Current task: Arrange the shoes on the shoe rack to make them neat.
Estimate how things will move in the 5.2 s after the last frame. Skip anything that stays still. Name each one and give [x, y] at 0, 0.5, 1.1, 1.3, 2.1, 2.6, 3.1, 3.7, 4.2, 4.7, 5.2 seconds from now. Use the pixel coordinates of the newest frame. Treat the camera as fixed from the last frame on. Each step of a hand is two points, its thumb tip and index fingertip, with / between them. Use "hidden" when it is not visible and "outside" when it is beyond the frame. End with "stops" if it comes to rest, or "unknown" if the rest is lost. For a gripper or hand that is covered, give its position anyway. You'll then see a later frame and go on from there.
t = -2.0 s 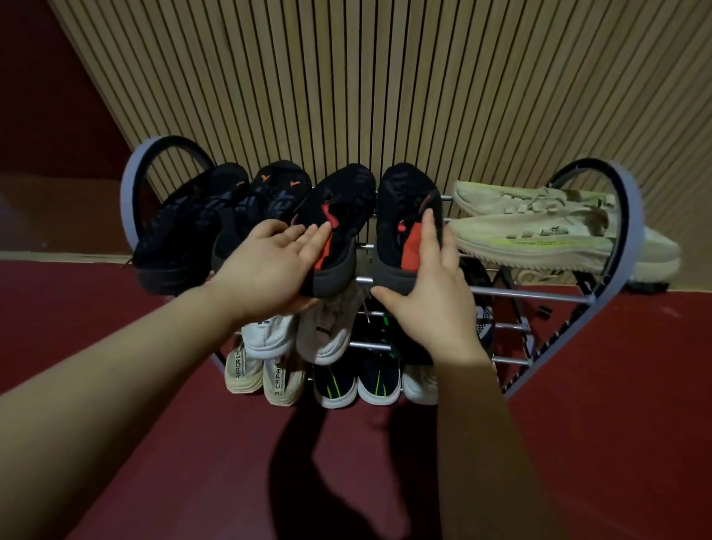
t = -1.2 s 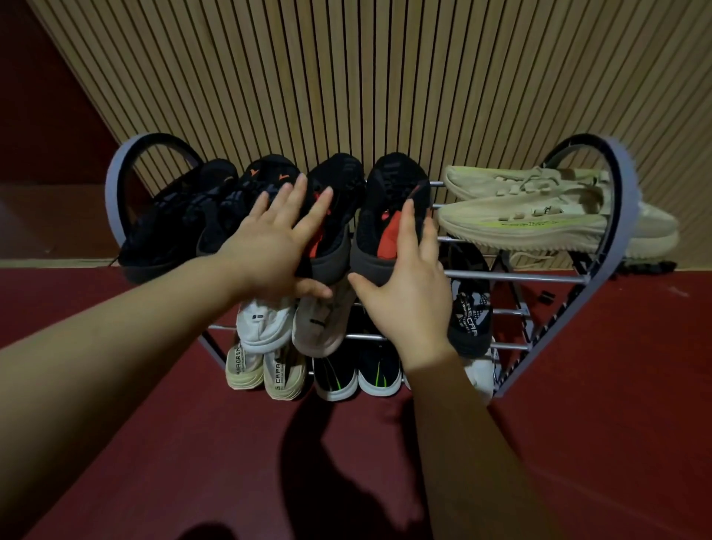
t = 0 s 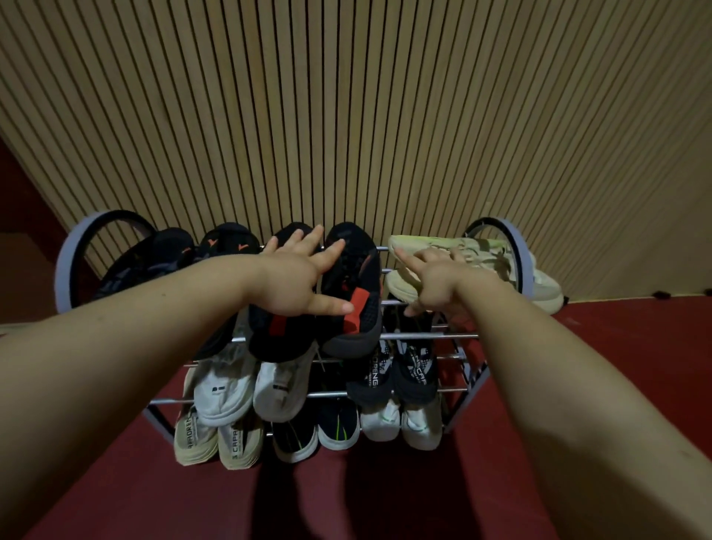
beige sneaker without laces: [495, 278] [477, 285] [475, 286] [473, 287] [474, 291] [524, 288] [609, 297] [668, 232] [508, 196] [497, 217] [467, 180]
left hand: [352, 306]/[344, 236] [479, 309]/[453, 236] [443, 314]/[424, 240] [442, 317]/[425, 249] [451, 310]/[436, 237] [446, 297]/[424, 232] [478, 299]/[450, 231] [640, 280]/[543, 196] [502, 239]/[449, 142] [495, 293]/[461, 183] [467, 235]/[436, 156]
right hand: [402, 307]/[395, 242] [546, 266]/[550, 289] [553, 268]/[545, 288] [555, 253]/[582, 247] [536, 283]/[525, 290] [597, 284]/[584, 284] [695, 305]/[678, 301] outside [558, 267]/[619, 225] [514, 230]/[527, 203] [537, 194]/[548, 168]

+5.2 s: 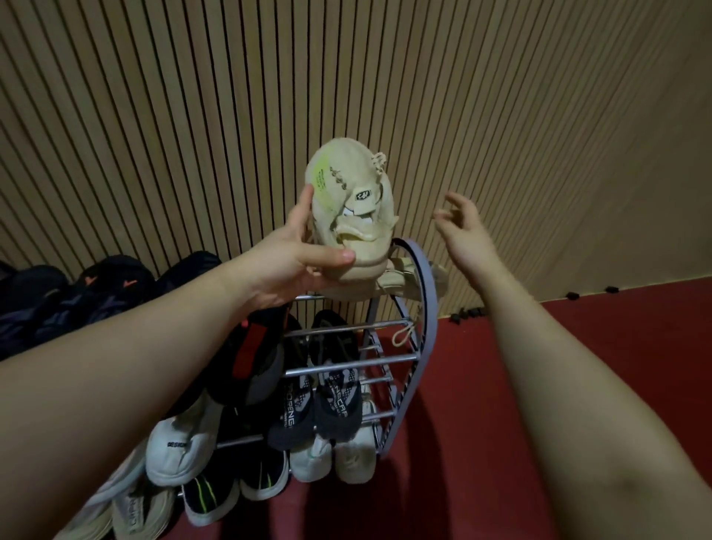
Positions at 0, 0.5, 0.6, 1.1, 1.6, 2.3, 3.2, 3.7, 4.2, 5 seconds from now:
beige sneaker without laces: [352, 207] [339, 212] [338, 214] [342, 230] [345, 231] [315, 298] [315, 297] [316, 294] [311, 306] [310, 308]
beige sneaker with laces: [389, 278] [381, 272] [381, 273] [440, 280] [493, 237] [375, 309] [362, 307] [358, 299] [341, 282] [341, 282]
black sneaker with red insole (right foot): [250, 345] [250, 345] [250, 345] [250, 345] [250, 345] [250, 345] [250, 345] [250, 345] [222, 312] [212, 331]
left hand: [353, 265]/[326, 182] [335, 269]/[312, 187] [334, 270]/[309, 190] [347, 289]/[317, 205] [355, 298]/[316, 207] [352, 394]/[349, 299] [349, 370]/[330, 294] [358, 367]/[342, 290] [287, 392]/[282, 295] [270, 392]/[273, 301]
right hand: [432, 217]/[442, 191] [395, 306]/[397, 283] [398, 300]/[399, 283] [466, 313]/[473, 272] [487, 266]/[527, 254] [380, 335]/[432, 314] [349, 345]/[385, 282] [359, 359]/[370, 292] [320, 390]/[298, 296] [305, 310]/[292, 274]

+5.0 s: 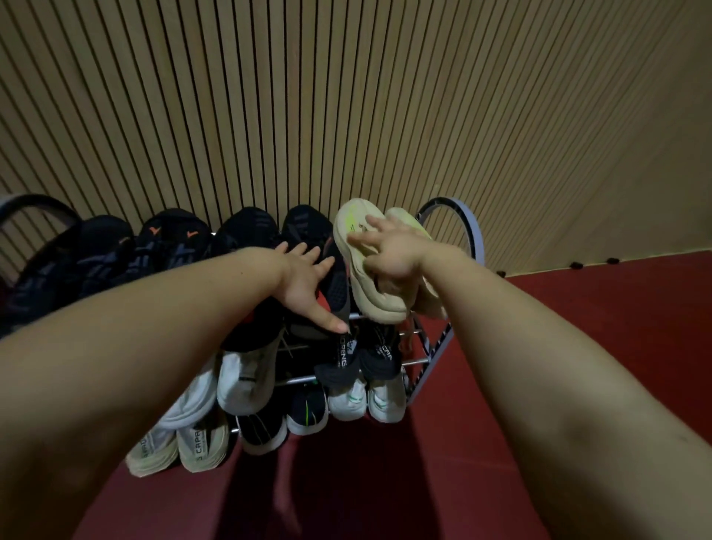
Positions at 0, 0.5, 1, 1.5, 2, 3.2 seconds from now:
beige sneaker without laces: [367, 259] [365, 274] [378, 270] [373, 265] stops
left hand: [345, 329]/[333, 252] [348, 320]/[320, 254] [353, 322]/[322, 253] [356, 319]/[322, 253] [363, 304]/[334, 246] [355, 294]/[326, 252]
right hand: [365, 261]/[348, 228] [322, 233]/[329, 215] [334, 234]/[332, 201] [337, 224]/[341, 198] [341, 250]/[344, 224] [351, 251]/[362, 234]

